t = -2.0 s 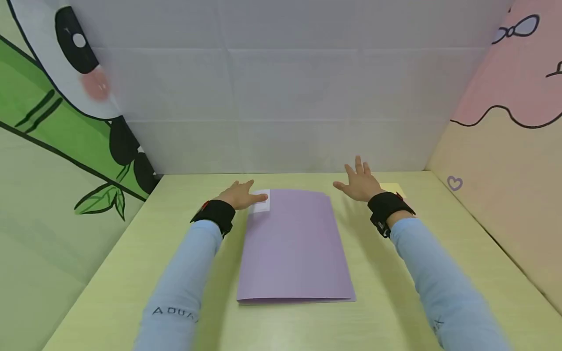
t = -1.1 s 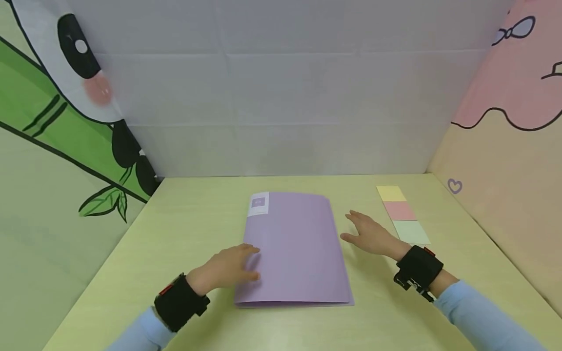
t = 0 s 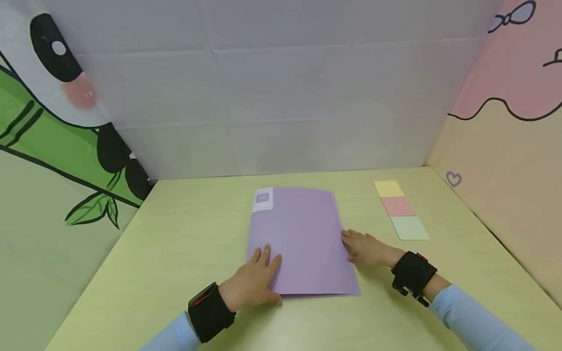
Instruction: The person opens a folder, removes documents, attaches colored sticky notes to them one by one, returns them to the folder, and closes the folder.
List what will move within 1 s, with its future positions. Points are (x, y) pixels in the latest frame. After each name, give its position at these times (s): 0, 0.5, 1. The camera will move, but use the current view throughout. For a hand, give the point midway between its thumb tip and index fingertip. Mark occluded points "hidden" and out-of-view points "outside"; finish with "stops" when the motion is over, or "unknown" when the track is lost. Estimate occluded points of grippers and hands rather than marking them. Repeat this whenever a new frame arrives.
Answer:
left hand: (273, 276) (281, 274) (295, 274)

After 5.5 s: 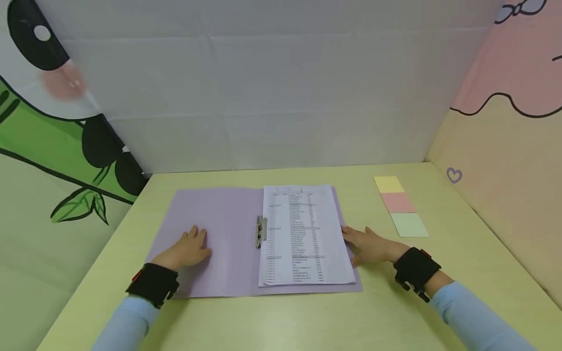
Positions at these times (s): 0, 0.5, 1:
left hand: (200, 239) (244, 233) (250, 234)
right hand: (333, 247) (334, 247) (342, 234)

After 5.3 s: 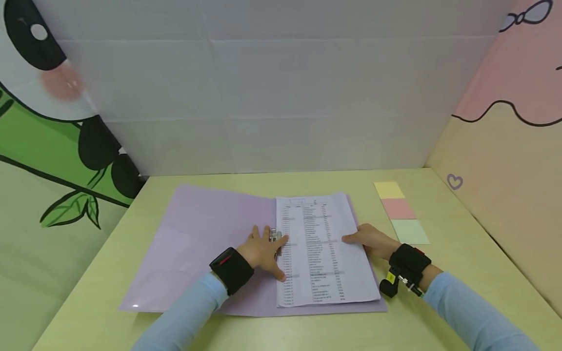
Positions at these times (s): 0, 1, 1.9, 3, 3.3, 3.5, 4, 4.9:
left hand: (279, 255) (266, 243) (266, 245) (265, 244) (265, 244) (264, 244) (262, 244) (269, 221)

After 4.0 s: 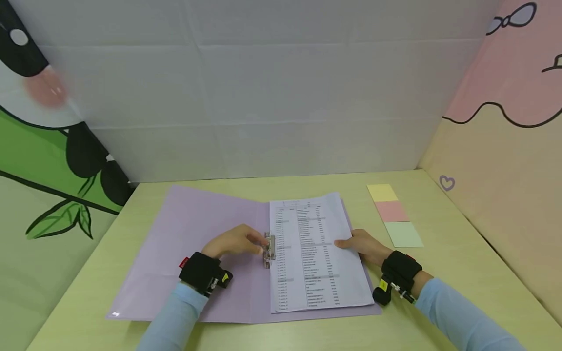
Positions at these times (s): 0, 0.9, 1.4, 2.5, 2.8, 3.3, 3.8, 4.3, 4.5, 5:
purple folder: (257, 256) (257, 256) (257, 256) (257, 256) (257, 256) (248, 253) (223, 243) (210, 240) stops
left hand: (257, 248) (263, 225) (265, 214) (252, 268) (260, 288) (251, 285) (222, 275) (212, 271) (233, 272) (257, 274)
right hand: (325, 240) (324, 239) (324, 239) (324, 240) (323, 239) (325, 240) (329, 241) (336, 237) (336, 241) (326, 271)

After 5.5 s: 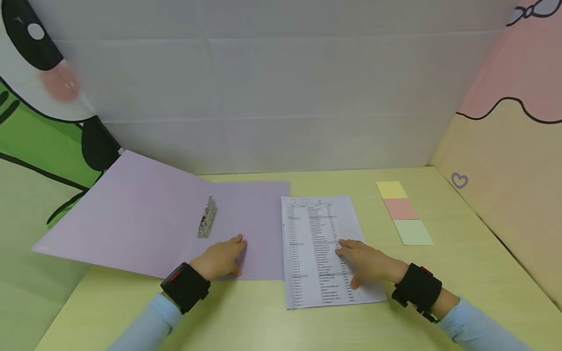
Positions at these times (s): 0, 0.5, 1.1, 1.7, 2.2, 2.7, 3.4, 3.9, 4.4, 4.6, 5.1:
purple folder: (191, 225) (168, 214) (151, 209) (139, 208) stops
stack of printed documents: (328, 251) (328, 251) (328, 251) (328, 251) (328, 251) (329, 250) (311, 254) stops
left hand: (236, 257) (208, 245) (189, 240) (176, 238) (211, 239) (292, 266) (270, 273) (273, 269) (277, 267) unknown
right hand: (334, 267) (334, 267) (334, 267) (334, 267) (334, 266) (347, 254) (331, 262) (347, 239) unknown

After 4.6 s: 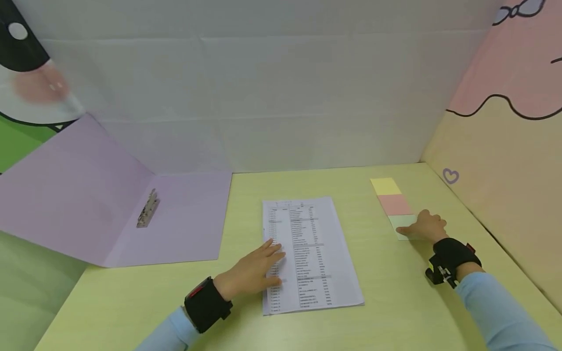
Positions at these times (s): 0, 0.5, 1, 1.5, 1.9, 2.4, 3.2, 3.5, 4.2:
green sticky note pad: (407, 227) (407, 227) (379, 218) (315, 233) (295, 244) (294, 246) stops
right hand: (401, 226) (406, 225) (379, 213) (320, 226) (305, 236) (307, 242) (288, 260) (289, 254) (293, 242)

